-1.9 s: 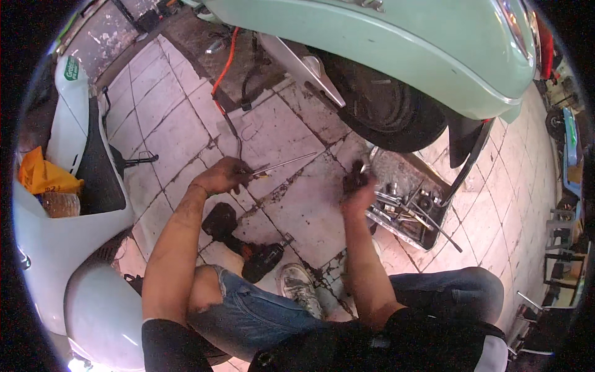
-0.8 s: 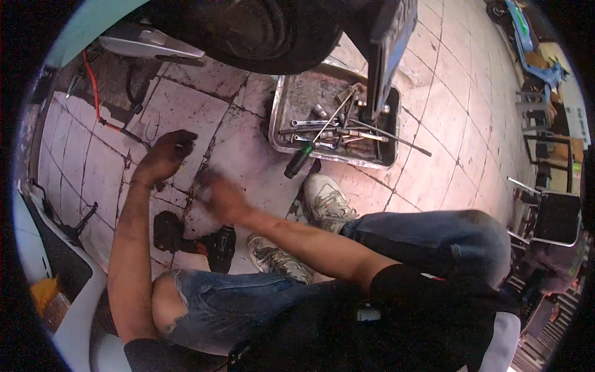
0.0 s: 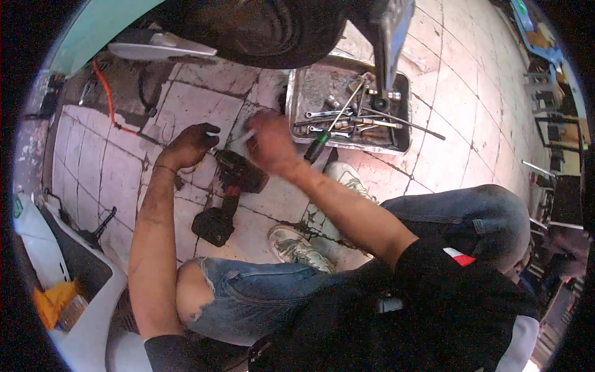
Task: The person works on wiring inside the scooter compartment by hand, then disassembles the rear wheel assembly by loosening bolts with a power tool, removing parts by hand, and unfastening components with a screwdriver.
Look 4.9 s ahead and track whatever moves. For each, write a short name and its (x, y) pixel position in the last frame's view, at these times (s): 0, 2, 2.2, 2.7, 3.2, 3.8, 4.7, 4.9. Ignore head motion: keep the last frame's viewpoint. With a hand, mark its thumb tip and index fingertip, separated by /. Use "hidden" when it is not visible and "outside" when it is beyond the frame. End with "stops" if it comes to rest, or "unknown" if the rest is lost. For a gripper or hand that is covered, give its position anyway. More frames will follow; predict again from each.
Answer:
black and red cordless impact wrench: (232, 186) (243, 171) (272, 173) (235, 181) (208, 201) (196, 213) (220, 213) (222, 207)
long socket extension bar: (242, 139) hidden (238, 150) (194, 136) (152, 168) (140, 175) (191, 112) (206, 100)
left hand: (213, 141)/(212, 133) (227, 111)/(233, 131) (236, 98)/(241, 106) (194, 102)/(196, 91) (128, 138)/(132, 143) (114, 142)/(122, 140) (205, 131)/(209, 131) (202, 103)/(213, 129)
right hand: (254, 146)/(251, 134) (229, 187)/(234, 179) (244, 198)/(248, 190) (214, 207)/(224, 186) (205, 212)/(207, 204) (224, 195)/(222, 207) (227, 195)/(204, 208) (226, 186)/(223, 186)

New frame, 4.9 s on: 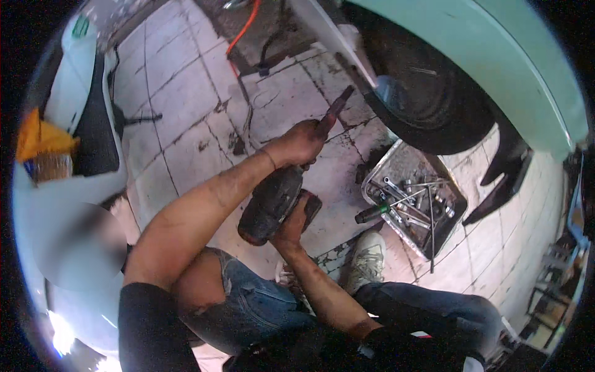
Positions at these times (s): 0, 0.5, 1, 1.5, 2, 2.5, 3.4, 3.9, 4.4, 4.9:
black and red cordless impact wrench: (274, 205) (277, 184) (264, 188) (251, 189) (259, 163) (264, 183) (263, 220) (276, 224) (285, 229) (285, 229)
long socket extension bar: (334, 112) (307, 89) (303, 81) (320, 81) (314, 68) (310, 98) (305, 140) (303, 167) (350, 188) (350, 188)
silver swingarm cover: (337, 42) (337, 42) (337, 42) (337, 42) (337, 42) (337, 42) (337, 42) (337, 42) (315, 46) (311, 47)
left hand: (335, 115)/(321, 140) (324, 89)/(323, 108) (322, 88)/(318, 113) (316, 91)/(311, 112) (335, 93)/(313, 93) (352, 80)/(328, 85) (372, 162)/(375, 150) (356, 62)/(355, 56) (313, 85)/(306, 74) (307, 163)/(293, 153)
right hand: (292, 191)/(285, 187) (310, 170)/(291, 165) (297, 169)/(276, 163) (288, 172)/(261, 164) (229, 162)/(257, 156) (248, 142)/(246, 140) (262, 223)/(276, 204) (277, 227)/(281, 208) (395, 248)/(391, 237) (434, 199)/(439, 191)

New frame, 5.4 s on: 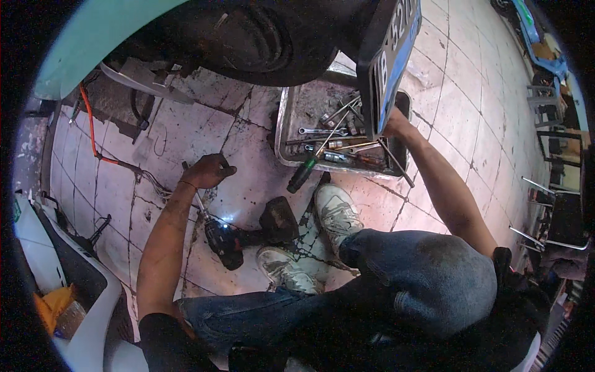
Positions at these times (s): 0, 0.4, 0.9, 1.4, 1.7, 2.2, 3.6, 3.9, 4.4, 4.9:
black and red cordless impact wrench: (236, 240) (236, 240) (236, 240) (236, 240) (236, 240) (236, 240) (229, 241) (225, 242) (224, 244) (222, 195)
long socket extension bar: (198, 200) (198, 200) (198, 200) (198, 200) (198, 200) (198, 200) (176, 205) (170, 198) (250, 126) hidden
left hand: (234, 169)/(222, 168) (229, 171)/(216, 169) (230, 175)/(218, 173) (233, 177)/(221, 178) (250, 176)/(239, 181) (233, 183)/(235, 184) (192, 174)/(186, 177) (209, 140)/(210, 154) (274, 103)/(269, 102) (154, 128)/(165, 125)
right hand: (371, 117)/(363, 105) (408, 107)/(404, 100) (389, 121)/(390, 113) (374, 129)/(369, 118) (354, 138)/(353, 132) (265, 183)/(258, 167) (240, 247)/(233, 220) (237, 253)/(227, 212) (233, 256)/(222, 217) (221, 211)/(224, 196)

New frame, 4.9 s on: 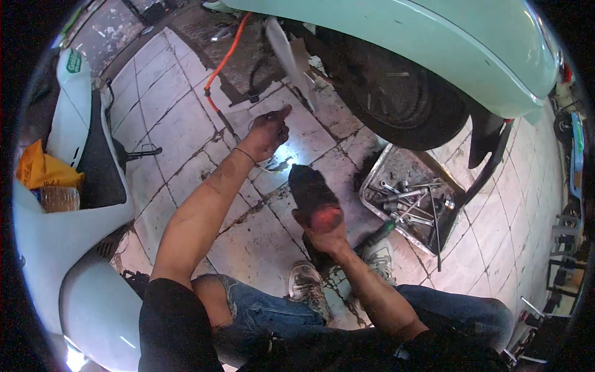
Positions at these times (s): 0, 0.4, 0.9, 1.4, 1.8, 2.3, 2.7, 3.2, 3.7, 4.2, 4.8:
black and red cordless impact wrench: (314, 200) (325, 189) (330, 184) (319, 141) (302, 121) (297, 116) (296, 116) (305, 113) (294, 154) (341, 220) (359, 233)
deep chrome socket: hidden (300, 125) (316, 132) (329, 103) (337, 84) (338, 85) (337, 84) (342, 83) (374, 123) (401, 162) hidden
left hand: (290, 110)/(295, 114) (297, 96)/(311, 104) (325, 118)/(335, 123) (328, 98)/(335, 104) (328, 84)/(331, 88) (329, 85)/(341, 84) (336, 85)/(345, 81) (351, 68)/(338, 82) (313, 106)/(318, 115) (404, 187)/(398, 167) (389, 212)/(396, 205)
right hand: (302, 212)/(310, 202) (301, 198)/(304, 185) (305, 183)/(310, 157) (336, 138)/(321, 129) (286, 124)/(320, 111) (275, 124)/(318, 111) (279, 123)/(320, 110) (281, 125)/(321, 111) (284, 182)/(316, 156) (322, 227)/(348, 219) (334, 243)/(362, 230)

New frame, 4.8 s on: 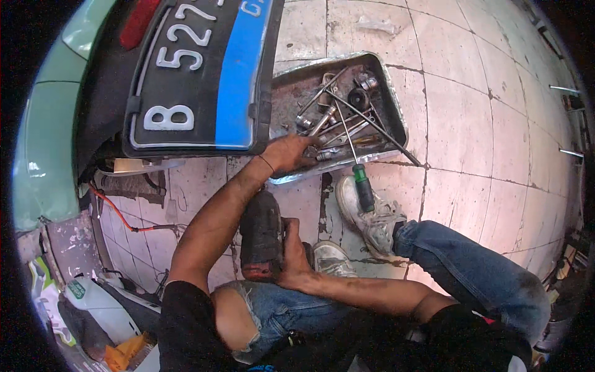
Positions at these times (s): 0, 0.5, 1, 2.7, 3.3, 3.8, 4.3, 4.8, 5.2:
black and red cordless impact wrench: (263, 235) (255, 232) (209, 249) (158, 214) (172, 194) (177, 181) (171, 222) (250, 284) (241, 282)
short chrome socket: hidden (246, 152) (180, 215) (164, 151) (172, 129) hidden hidden hidden hidden
left hand: (313, 159)/(315, 144) (245, 147)/(251, 146) (159, 205)/(179, 194) (162, 159)/(165, 146) (174, 144)/(171, 143) (176, 134)/(173, 133) (170, 165)/(171, 172) (164, 142)/(173, 143) (178, 134)/(179, 135)
right hand: (249, 263)/(276, 221) (266, 224)/(263, 220) (223, 210)/(213, 234) (181, 215)/(181, 175) (197, 162)/(189, 164) (205, 158)/(197, 151) (196, 183)/(190, 191) (270, 266)/(250, 260) (246, 96)/(278, 59)

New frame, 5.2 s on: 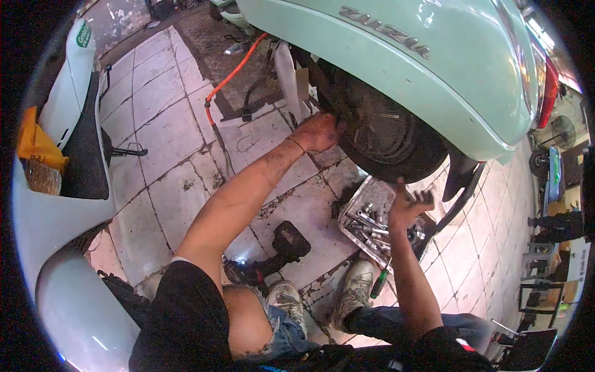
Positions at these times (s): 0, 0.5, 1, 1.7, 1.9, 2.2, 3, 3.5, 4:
silver swingarm cover: (288, 79) (288, 79) (288, 79) (288, 79) (287, 80) (281, 72) (282, 66) stops
orange cable: (232, 73) (232, 73) (232, 73) (232, 73) (232, 73) (232, 73) (242, 84) (312, 190) (227, 166)
left hand: (344, 129)/(334, 126) (352, 139)/(346, 137) (362, 131)/(342, 128) (342, 109)/(322, 107) (301, 75)/(267, 69) (330, 93)/(301, 68) (266, 46)/(285, 42) (342, 143)/(340, 126) (234, 173)/(239, 164)
right hand: (398, 178)/(426, 186) (423, 146)/(441, 139) (423, 149)/(443, 137) (431, 148)/(447, 135) (426, 148)/(446, 138) (434, 154)/(458, 147) (424, 151)/(449, 142) (423, 150)/(446, 140) (417, 170)/(433, 157)

